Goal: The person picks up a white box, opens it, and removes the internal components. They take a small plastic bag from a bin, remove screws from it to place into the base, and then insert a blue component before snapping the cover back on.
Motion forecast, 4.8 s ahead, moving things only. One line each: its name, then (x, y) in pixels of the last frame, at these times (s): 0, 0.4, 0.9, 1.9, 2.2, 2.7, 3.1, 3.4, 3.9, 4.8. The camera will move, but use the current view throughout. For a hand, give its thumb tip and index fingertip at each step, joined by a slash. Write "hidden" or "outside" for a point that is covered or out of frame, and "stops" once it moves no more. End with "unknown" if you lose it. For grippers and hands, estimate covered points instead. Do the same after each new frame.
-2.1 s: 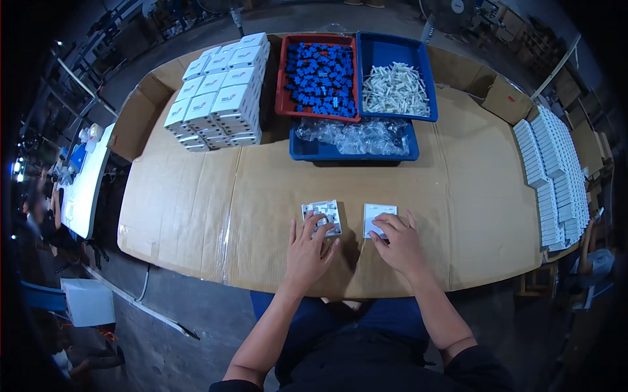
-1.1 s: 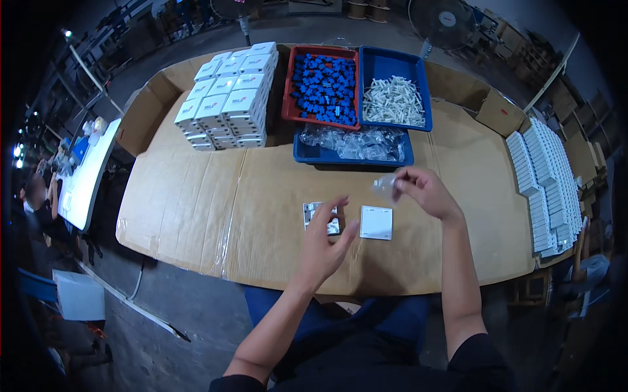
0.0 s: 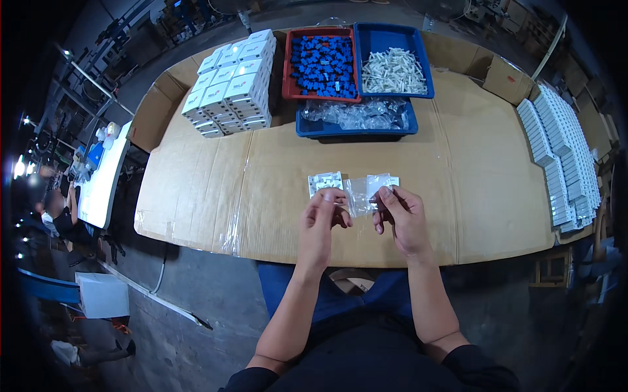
small clear plastic bag: (361, 194) (351, 189) (345, 194) (344, 205) (350, 203) (360, 213) (348, 228) (352, 238) (352, 243) (351, 249)
left hand: (325, 191)/(344, 199) (340, 200)/(342, 201) (348, 209)/(349, 202) (331, 199)/(342, 198) (335, 199)/(321, 183) (359, 228)/(355, 199) (346, 216)/(364, 216) (346, 217)/(368, 224) (347, 227)/(367, 230) (351, 230)/(374, 249)
right hand: (386, 188)/(373, 202) (384, 193)/(387, 187) (356, 208)/(357, 198) (361, 207)/(358, 197) (364, 206)/(359, 201) (362, 209)/(362, 196) (364, 205)/(352, 207) (365, 212)/(347, 209) (383, 216)/(369, 230) (386, 83)/(389, 82)

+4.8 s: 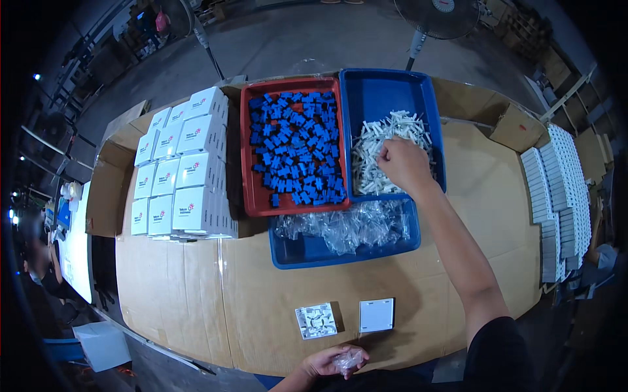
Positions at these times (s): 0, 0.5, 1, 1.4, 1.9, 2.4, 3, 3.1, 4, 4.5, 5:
small clear plastic bag: (346, 362) (342, 340) (361, 386) (360, 389) (335, 350) (340, 346) (346, 339) (349, 344) (352, 356) (354, 356) (350, 352)
small metal screw: hidden (401, 233) (362, 385) hidden hidden hidden hidden hidden hidden hidden hidden
white plastic wall plug: hidden hidden hidden hidden hidden hidden (401, 307) (387, 324) (352, 353) hidden hidden
left hand: (345, 345)/(367, 357) (325, 323)/(357, 326) (352, 379)/(380, 371) (347, 386)/(377, 376) (321, 333)/(346, 339) (325, 332)/(352, 336) (332, 329)/(362, 323) (338, 332)/(367, 326) (341, 344)/(364, 342) (346, 344)/(364, 335) (349, 343)/(364, 335)
right hand: (383, 161)/(387, 159) (408, 234)/(406, 231) (370, 389)/(374, 382) outside/(353, 384) (409, 166)/(405, 159) (411, 139)/(410, 135) (408, 308)/(409, 298) (394, 326)/(391, 320) (358, 361)/(362, 359) (348, 356)/(344, 348) (346, 357)/(344, 348)

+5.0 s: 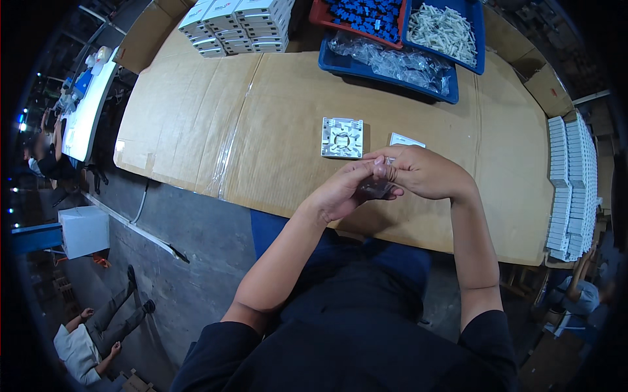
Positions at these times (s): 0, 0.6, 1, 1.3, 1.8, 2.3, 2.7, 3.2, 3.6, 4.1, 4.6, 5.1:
small clear plastic bag: (374, 184) (374, 186) (360, 190) (361, 193) (362, 193) (358, 197) (367, 189) (366, 195) (370, 195) (365, 199) (367, 193) (368, 194)
small metal screw: hidden hidden hidden hidden hidden (456, 32) (386, 157) (372, 180) hidden hidden hidden hidden
left hand: (380, 161)/(394, 168) (371, 159)/(389, 168) (350, 162)/(381, 178) (350, 164)/(379, 184) (353, 165)/(382, 187) (349, 170)/(378, 188) (358, 166)/(386, 181) (358, 168)/(382, 182) (362, 171)/(382, 182) (360, 173)/(378, 182) (358, 169)/(386, 186) (359, 170)/(386, 185)
right hand: (376, 169)/(368, 176) (373, 167)/(363, 171) (429, 74)/(423, 73) (452, 40)/(448, 37) (446, 40)/(443, 38) (465, 36)/(460, 33) (399, 160)/(396, 155) (381, 184)/(375, 180) (374, 180)/(369, 183) (369, 186)/(360, 186) (448, 52)/(446, 47) (436, 44)/(433, 41)

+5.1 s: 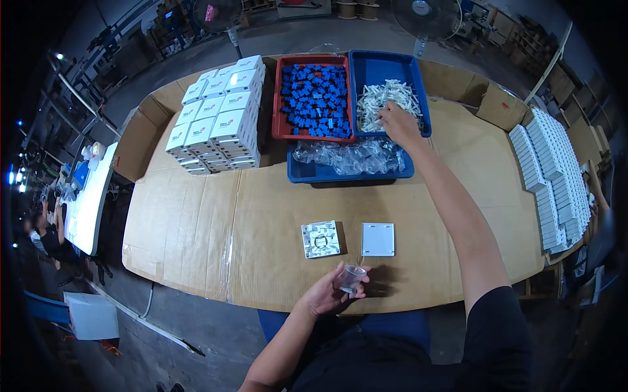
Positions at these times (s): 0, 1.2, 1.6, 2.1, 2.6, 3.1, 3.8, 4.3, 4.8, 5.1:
small clear plastic bag: (351, 279) (366, 277) (359, 283) (361, 270) (360, 265) (359, 271) (354, 289) (350, 286) (349, 275) (352, 276)
white plastic wall plug: (346, 289) hidden hidden (359, 279) (359, 277) (356, 285) (350, 296) (345, 292) (346, 285) (348, 287)
thin clear splice sleeve: hidden hidden hidden hidden hidden hidden hidden hidden (387, 215) (374, 257)
left hand: (339, 262)/(367, 268) (357, 261)/(374, 265) (354, 265)/(372, 272) (352, 253)/(371, 257) (346, 245)/(373, 248) (349, 253)/(371, 256) (344, 281)/(370, 278) (339, 272)/(367, 272) (336, 258)/(365, 262) (338, 260)/(366, 265)
right hand: (383, 122)/(380, 119) (375, 272)/(370, 270) (370, 277)/(367, 283) (360, 259)/(351, 260) (364, 275)/(356, 269) (363, 276)/(359, 273) (392, 127)/(393, 126) (398, 116)/(396, 114) (397, 210)/(396, 207) (389, 250)/(386, 247)

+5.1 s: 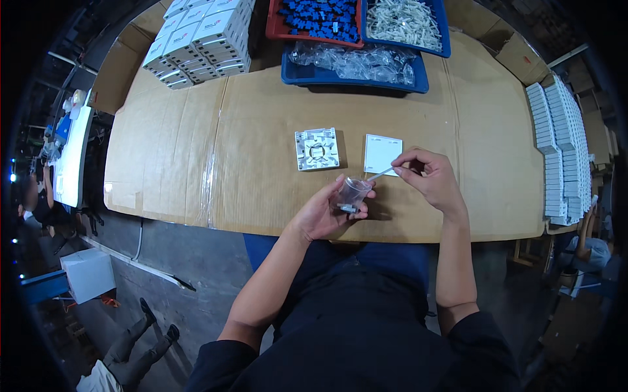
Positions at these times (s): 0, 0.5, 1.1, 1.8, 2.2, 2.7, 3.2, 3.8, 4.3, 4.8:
small clear plastic bag: (352, 195) (349, 197) (351, 197) (360, 171) (361, 170) (360, 170) (364, 171) (363, 175) (362, 175) (367, 172)
thin clear splice sleeve: (381, 173) (351, 188) hidden hidden hidden hidden hidden hidden hidden hidden
left hand: (338, 174)/(369, 183) (340, 177)/(363, 186) (340, 175)/(364, 186) (351, 180)/(349, 173) (351, 170)/(350, 165) (347, 161)/(348, 159) (350, 162)/(350, 162) (360, 170)/(358, 168) (356, 168)/(359, 169) (341, 158)/(352, 159)
right hand: (398, 168)/(396, 164) (361, 188)/(357, 182) (358, 190)/(355, 192) (369, 171)/(373, 158) (375, 168)/(372, 158) (377, 163)/(373, 157) (377, 160)/(374, 156) (372, 168)/(369, 163) (376, 169)/(371, 166) (388, 182)/(380, 176)

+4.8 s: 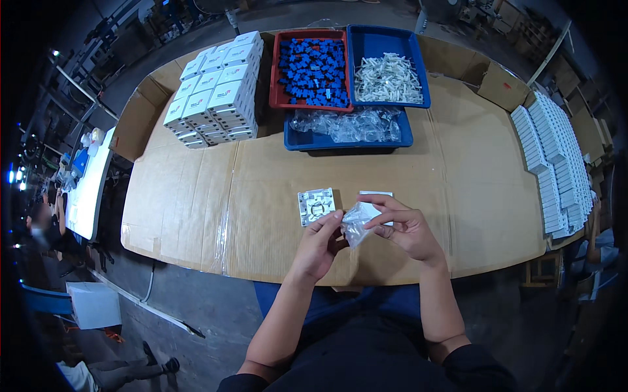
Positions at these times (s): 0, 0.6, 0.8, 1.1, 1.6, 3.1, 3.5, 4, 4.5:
small clear plastic bag: (357, 224) (361, 220) (357, 220) (348, 217) (347, 221) (331, 218) (320, 207) stops
left hand: (336, 214)/(346, 215) (344, 217)/(345, 211) (342, 222)/(342, 218) (339, 220)/(340, 216) (344, 227)/(336, 223) (324, 228)/(321, 219) (310, 216)/(309, 208) (312, 224)/(308, 215) (309, 230)/(308, 216)
right hand: (375, 231)/(367, 227) (369, 226)/(366, 217) (370, 222)/(367, 212) (368, 227)/(363, 221) (365, 223)/(360, 219) (344, 219)/(341, 213) (335, 210)/(332, 201) (329, 210)/(333, 208) (334, 210)/(333, 209)

